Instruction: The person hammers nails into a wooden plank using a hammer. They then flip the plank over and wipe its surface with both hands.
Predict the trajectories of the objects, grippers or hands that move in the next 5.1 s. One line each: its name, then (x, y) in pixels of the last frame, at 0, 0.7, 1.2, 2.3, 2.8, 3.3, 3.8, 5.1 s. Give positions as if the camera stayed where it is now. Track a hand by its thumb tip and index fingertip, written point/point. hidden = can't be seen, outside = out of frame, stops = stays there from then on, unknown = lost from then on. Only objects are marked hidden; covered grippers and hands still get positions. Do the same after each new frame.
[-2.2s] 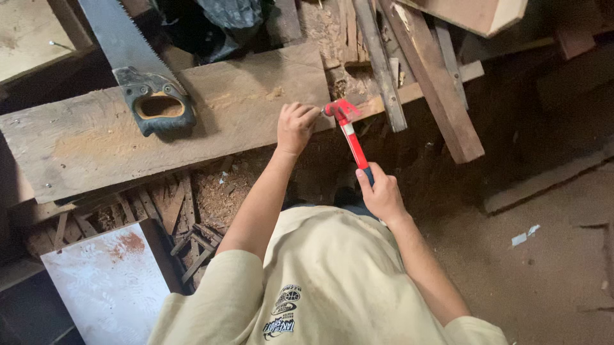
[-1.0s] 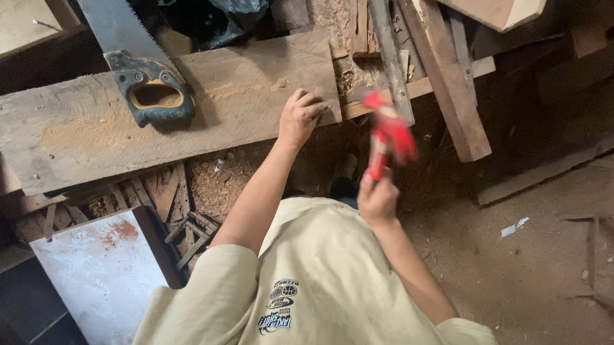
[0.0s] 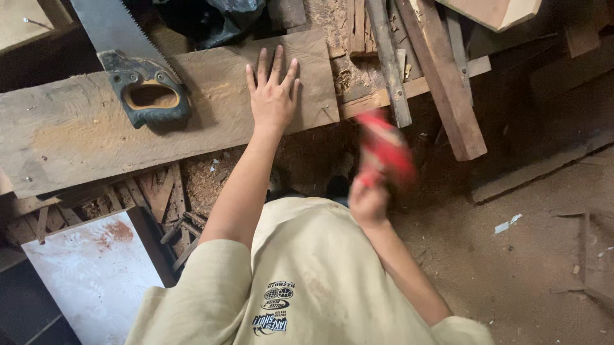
red claw hammer: (378, 159) (364, 139) (355, 144) (371, 140) (388, 131) (374, 132) (391, 132) (371, 140)
left hand: (298, 81)/(295, 60) (324, 112)/(325, 105) (325, 112)/(324, 107) (326, 112)/(325, 106) (305, 90)/(307, 66) (305, 86)/(307, 64) (285, 64)/(283, 40) (321, 112)/(329, 109)
right hand: (360, 179)/(359, 180) (359, 168)/(364, 166) (356, 172)/(363, 173) (366, 170)/(372, 170) (380, 168)/(383, 167) (365, 171)/(372, 169) (382, 175)/(386, 169) (364, 172)/(368, 173)

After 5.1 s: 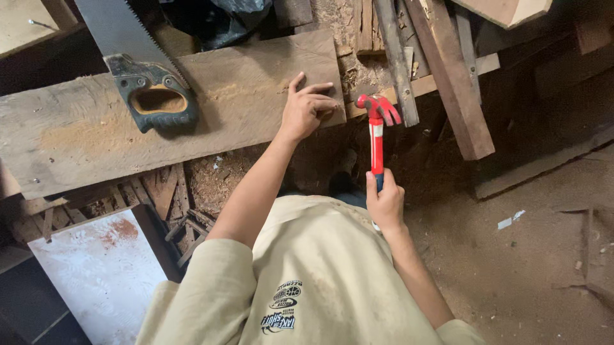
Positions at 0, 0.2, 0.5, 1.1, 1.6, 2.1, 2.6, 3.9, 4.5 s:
red claw hammer: (377, 142) (370, 143) (392, 133) (370, 147) (490, 200) (375, 147) (367, 146) (396, 141) (396, 143)
left hand: (326, 113)/(334, 110) (324, 111)/(332, 107) (306, 85)/(306, 63) (291, 85)/(298, 59) (289, 82)/(291, 52) (287, 81)/(291, 52) (286, 80)/(292, 51) (292, 77)/(293, 55) (296, 116)/(325, 90)
right hand: (369, 175)/(374, 175) (365, 175)/(370, 174) (386, 173)/(388, 168) (367, 181)/(374, 175) (422, 202)/(417, 196) (371, 177)/(376, 176) (364, 171)/(375, 171) (386, 174)/(387, 177) (386, 174)/(384, 181)

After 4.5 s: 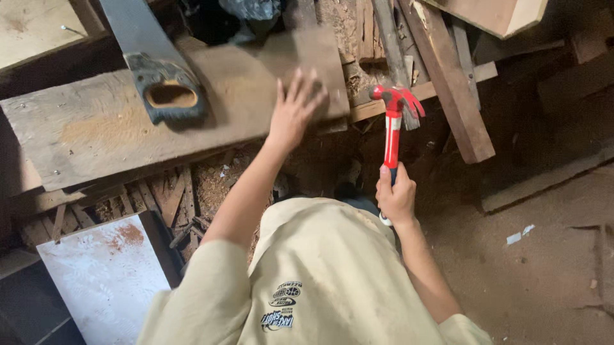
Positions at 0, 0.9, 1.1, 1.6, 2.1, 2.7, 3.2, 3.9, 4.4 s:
red claw hammer: (392, 137) (350, 135) (356, 133) (386, 99) (383, 88) (377, 63) (383, 64) (389, 65) (389, 65)
wide wooden plank: (186, 108) (175, 98) (189, 101) (205, 87) (210, 87) (211, 83) (217, 87) (212, 94) (219, 92)
left hand: (297, 112)/(325, 87) (297, 88)/(287, 32) (289, 88)/(311, 54) (309, 92)/(330, 61) (310, 96)/(335, 67) (314, 92)/(339, 59) (318, 90)/(331, 70) (325, 99)/(330, 88) (326, 99)/(331, 91)
right hand: (382, 167)/(381, 173) (334, 163)/(343, 151) (334, 154)/(341, 154) (359, 116)/(366, 111) (371, 110)/(380, 109) (374, 90)/(386, 58) (352, 114)/(376, 64) (350, 112)/(370, 76) (349, 109)/(366, 79)

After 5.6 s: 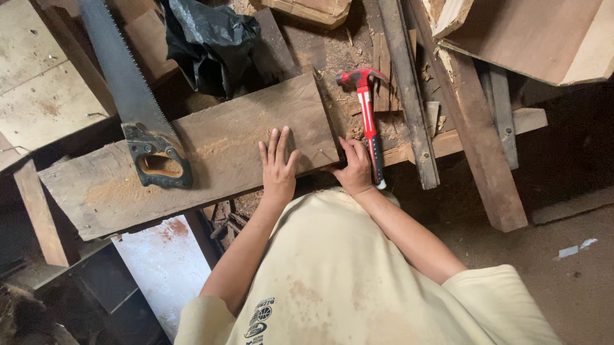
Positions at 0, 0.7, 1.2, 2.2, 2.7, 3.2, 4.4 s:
red claw hammer: (368, 120) (368, 120) (361, 117) (346, 182) (391, 204) (343, 187) (339, 195)
wide wooden plank: (196, 155) (193, 156) (179, 158) (165, 171) stops
left hand: (290, 161)/(297, 155) (292, 162)/(300, 150) (288, 105)/(265, 76) (281, 114)/(267, 87) (276, 113)/(267, 85) (271, 114)/(260, 88) (271, 115)/(267, 90)
right hand: (322, 165)/(341, 138) (329, 173)/(342, 138) (356, 154)/(371, 126) (339, 209)/(342, 202) (358, 240)/(359, 230) (337, 219)/(341, 213) (335, 219)/(344, 212)

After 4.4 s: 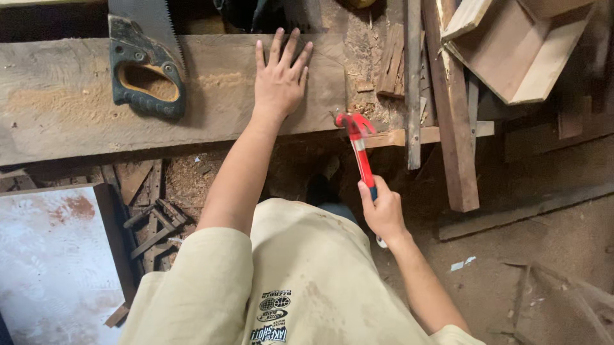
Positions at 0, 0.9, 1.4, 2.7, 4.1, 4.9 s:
red claw hammer: (363, 161) (367, 157) (522, 215) (384, 148) (379, 143) (367, 149)
left hand: (306, 70)/(309, 43) (306, 66)/(309, 41) (307, 67)/(310, 41) (294, 60)/(294, 31) stops
right hand: (362, 181)/(367, 177) (365, 180)/(369, 180) (368, 164)/(373, 165) (374, 173)/(376, 177) (377, 167)/(375, 166) (364, 172)/(369, 176)

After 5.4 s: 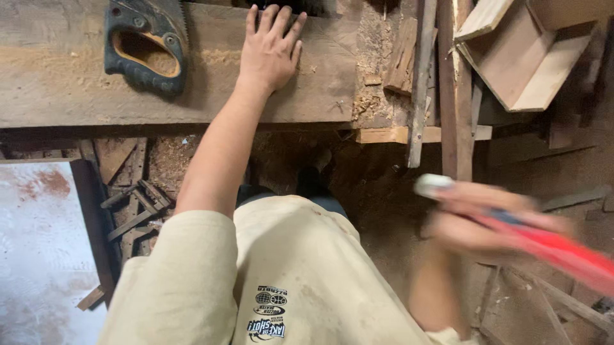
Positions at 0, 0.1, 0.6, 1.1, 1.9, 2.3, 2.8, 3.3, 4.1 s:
red claw hammer: (537, 238) (372, 150) (386, 139) (346, 152) (550, 243) (368, 146) (569, 246) (375, 138) (370, 144)
right hand: (405, 178)/(403, 171) (351, 175)/(356, 176) (381, 170)/(387, 166) (345, 171)/(352, 172) (458, 184)/(444, 170) (365, 164)/(367, 169) (464, 186)/(458, 176) (368, 161)/(367, 170) (360, 175)/(367, 183)

